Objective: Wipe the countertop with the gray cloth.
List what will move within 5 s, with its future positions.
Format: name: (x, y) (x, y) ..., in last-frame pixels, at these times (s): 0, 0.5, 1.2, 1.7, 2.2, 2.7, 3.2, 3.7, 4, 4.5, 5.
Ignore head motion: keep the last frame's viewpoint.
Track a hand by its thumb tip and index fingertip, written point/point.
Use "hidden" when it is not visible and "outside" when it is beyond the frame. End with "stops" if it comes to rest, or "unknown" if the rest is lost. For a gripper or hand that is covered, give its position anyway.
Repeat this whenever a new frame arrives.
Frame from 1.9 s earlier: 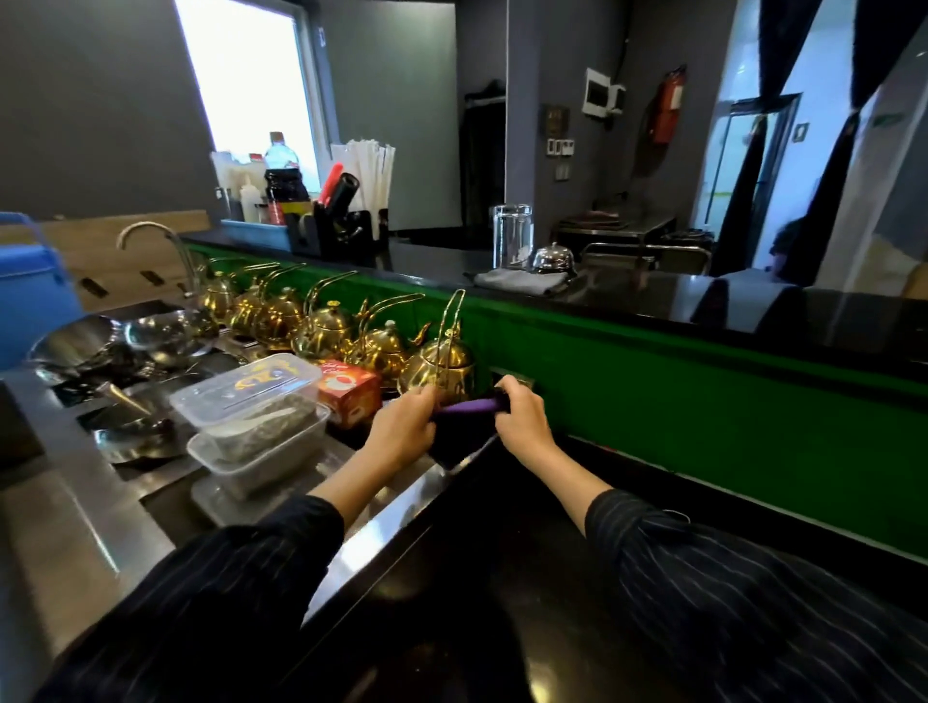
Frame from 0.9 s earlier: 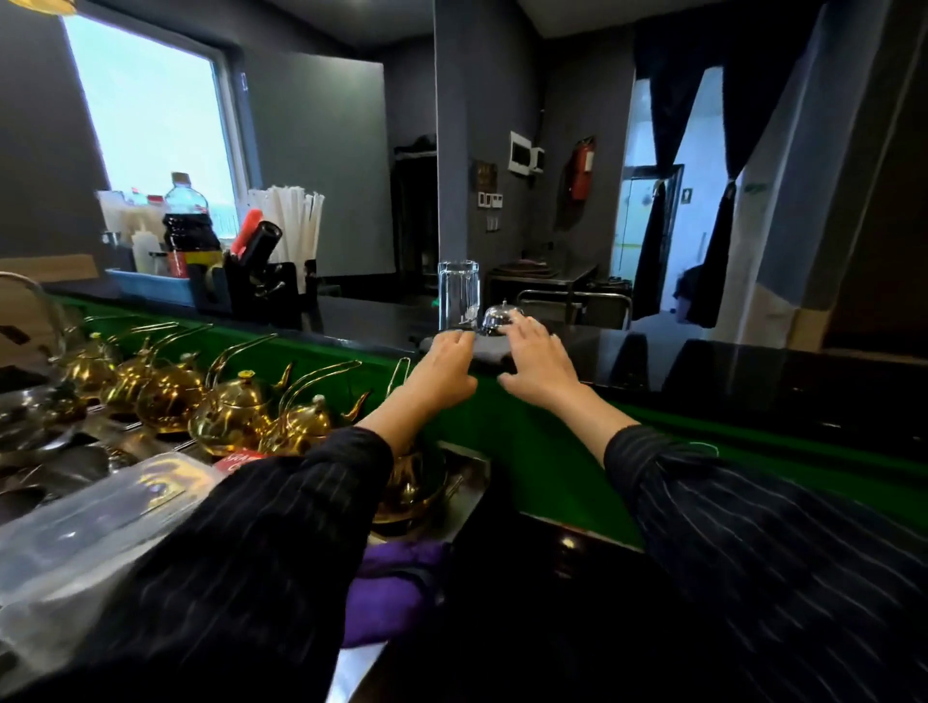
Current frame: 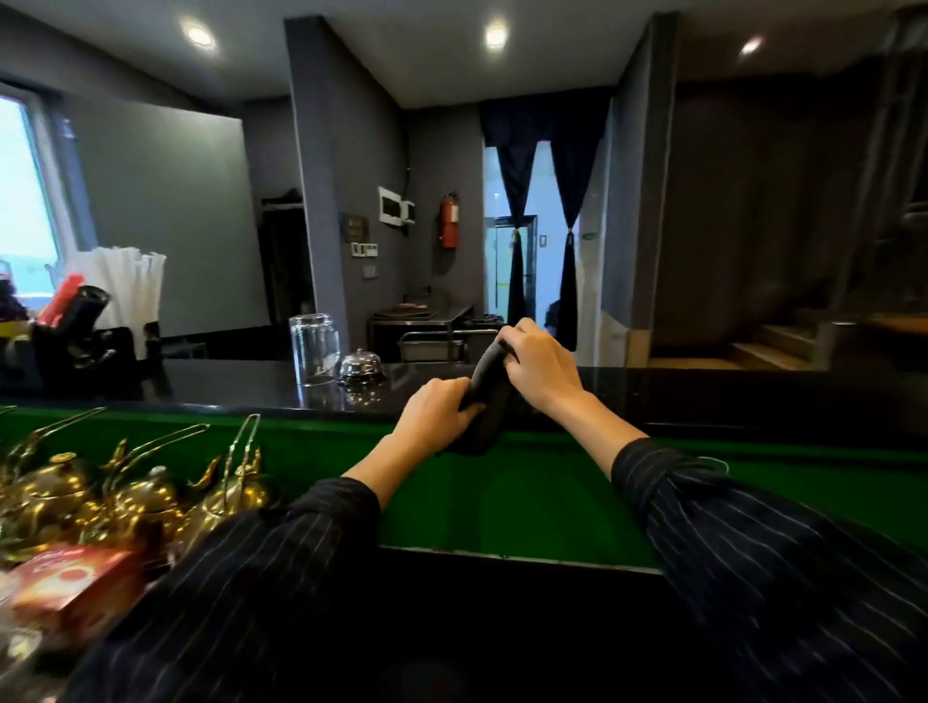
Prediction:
gray cloth: (486, 394) (831, 410) (767, 388) (813, 407) (765, 379) (770, 380) (854, 415) (844, 403) (887, 404) (761, 393) (718, 396)
left hand: (478, 407)/(468, 400) (755, 453)/(741, 406) (720, 400)/(711, 390) (718, 400)/(710, 392) (716, 402)/(710, 389) (711, 400)/(712, 389) (703, 401)/(703, 392) (701, 397)/(702, 394) (703, 400)/(700, 393) (701, 392)/(696, 408) (620, 412)/(605, 406)
right hand: (512, 350)/(503, 345) (800, 354)/(798, 349) (744, 393)/(741, 362) (779, 398)/(765, 390) (722, 380)/(726, 368) (737, 369)/(735, 363) (800, 405)/(775, 390) (786, 398)/(770, 388) (831, 397)/(817, 386) (698, 393)/(695, 380) (659, 396)/(671, 377)

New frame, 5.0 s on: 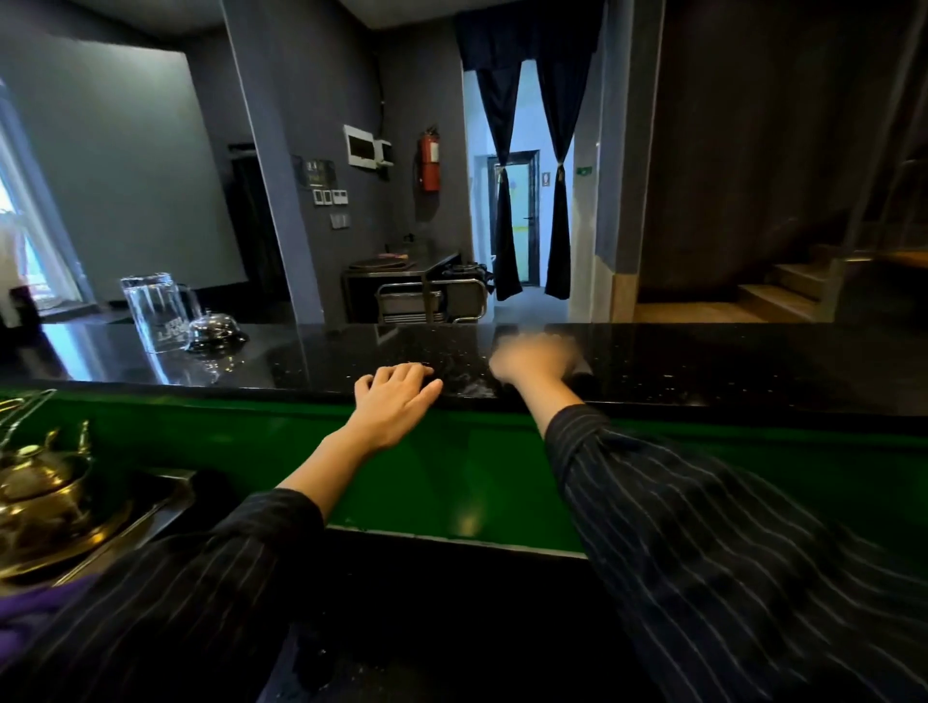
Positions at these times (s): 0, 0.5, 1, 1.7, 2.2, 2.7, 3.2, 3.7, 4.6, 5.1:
gray cloth: (544, 361) (567, 346) (387, 339) (435, 347) (525, 371) (307, 381) (394, 340) (281, 361) (319, 359) (222, 366)
left hand: (435, 381)/(433, 372) (350, 375)/(363, 349) (353, 368)/(374, 352) (347, 364)/(348, 328) (257, 401)/(267, 371) (243, 403)/(257, 369) (226, 406)/(250, 369) (229, 427)/(231, 366) (161, 439)/(177, 375) (159, 440)/(180, 377)
right hand: (502, 359)/(530, 335) (547, 357)/(547, 326) (366, 334)/(383, 326) (402, 350)/(421, 331) (490, 362)/(513, 353) (275, 366)/(286, 352) (375, 328)/(397, 327) (257, 357)/(263, 345) (298, 346)/(313, 339) (194, 361)/(206, 351)

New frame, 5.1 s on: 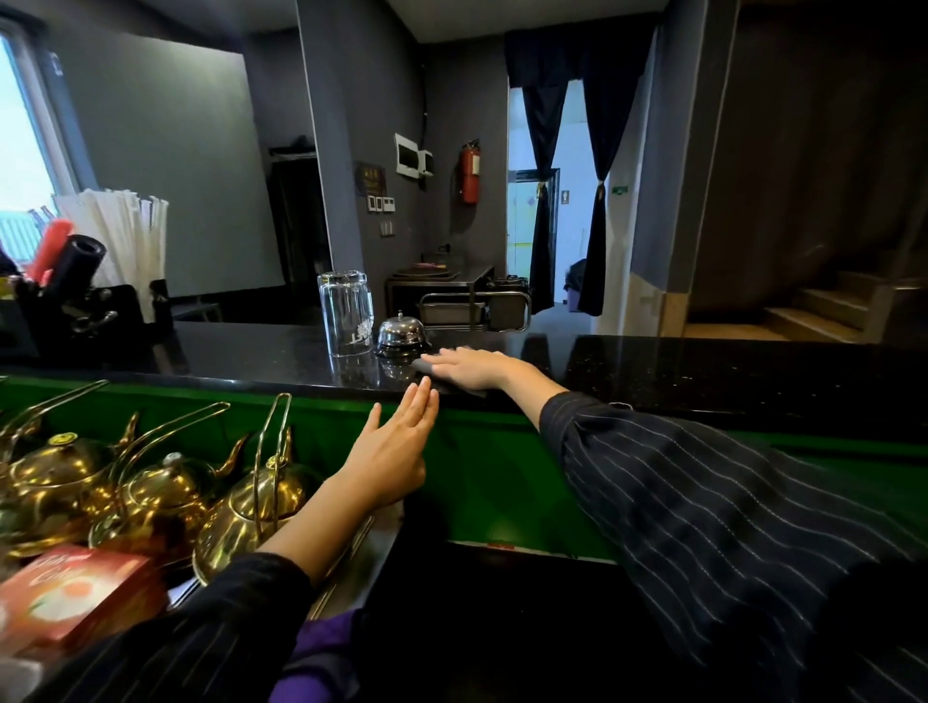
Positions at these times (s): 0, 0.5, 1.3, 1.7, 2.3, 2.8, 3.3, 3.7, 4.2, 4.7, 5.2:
gray cloth: (450, 374) (530, 376) (711, 363) (510, 346) (684, 366) (547, 386) (905, 426) outside (861, 358) (748, 385) (818, 382)
left hand: (414, 454)/(433, 385) (439, 458)/(465, 381) (516, 375)/(516, 359) (516, 374)/(517, 357) (526, 392)/(518, 376) (531, 405)/(502, 381) (765, 422)/(723, 402) (771, 386)/(750, 372) (765, 386)/(751, 365) (741, 380)/(697, 338) (741, 385)/(702, 388)
right hand: (431, 367)/(423, 356) (501, 366)/(497, 355) (684, 350)/(681, 342) (500, 342)/(498, 330) (656, 358)/(654, 347) (525, 368)/(514, 361) (848, 398)/(838, 386) (925, 385)/(892, 366) (828, 353)/(814, 337) (715, 375)/(683, 357) (775, 373)/(773, 357)

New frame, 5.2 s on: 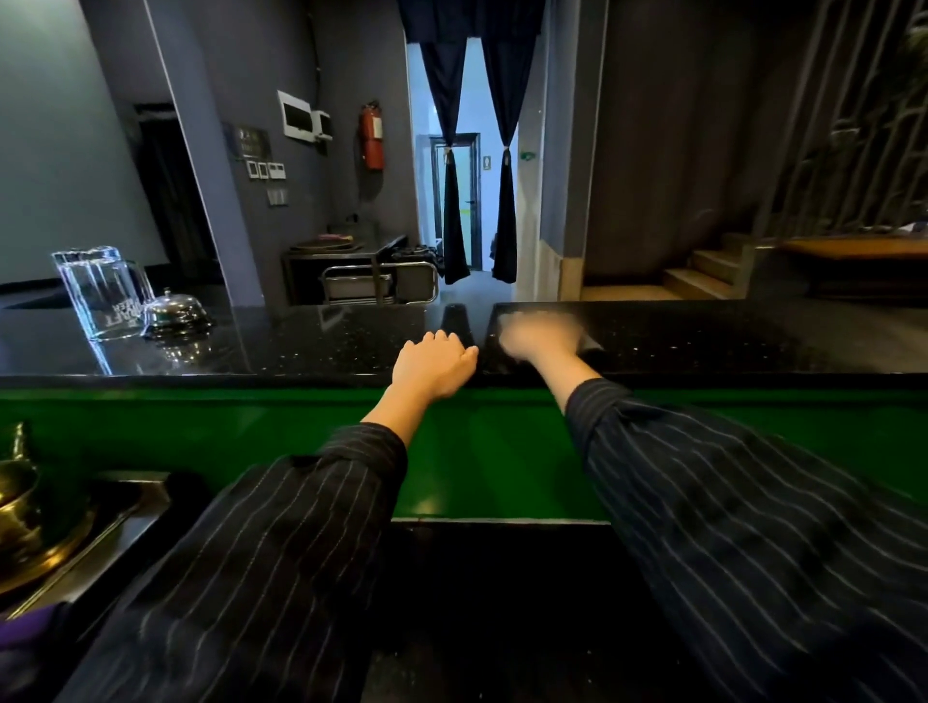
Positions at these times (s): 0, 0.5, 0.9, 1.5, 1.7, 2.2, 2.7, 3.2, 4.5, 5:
gray cloth: (551, 339) (660, 348) (610, 381) (685, 329) (582, 342) (479, 386) (382, 340) (403, 355) (191, 360) (116, 381)
left hand: (465, 347)/(448, 351) (413, 349)/(430, 336) (545, 351)/(534, 339) (578, 353)/(567, 328) (540, 341)/(534, 301) (464, 347)/(459, 357) (411, 341)/(400, 338) (424, 352)/(418, 361) (210, 399)/(215, 341) (102, 389)/(97, 365)
right hand: (510, 333)/(523, 318) (626, 331)/(629, 321) (565, 346)/(552, 331) (654, 332)/(655, 314) (541, 324)/(545, 323) (486, 336)/(474, 341) (523, 355)/(516, 346) (465, 358)/(465, 339) (278, 384)/(333, 351) (149, 394)/(159, 374)

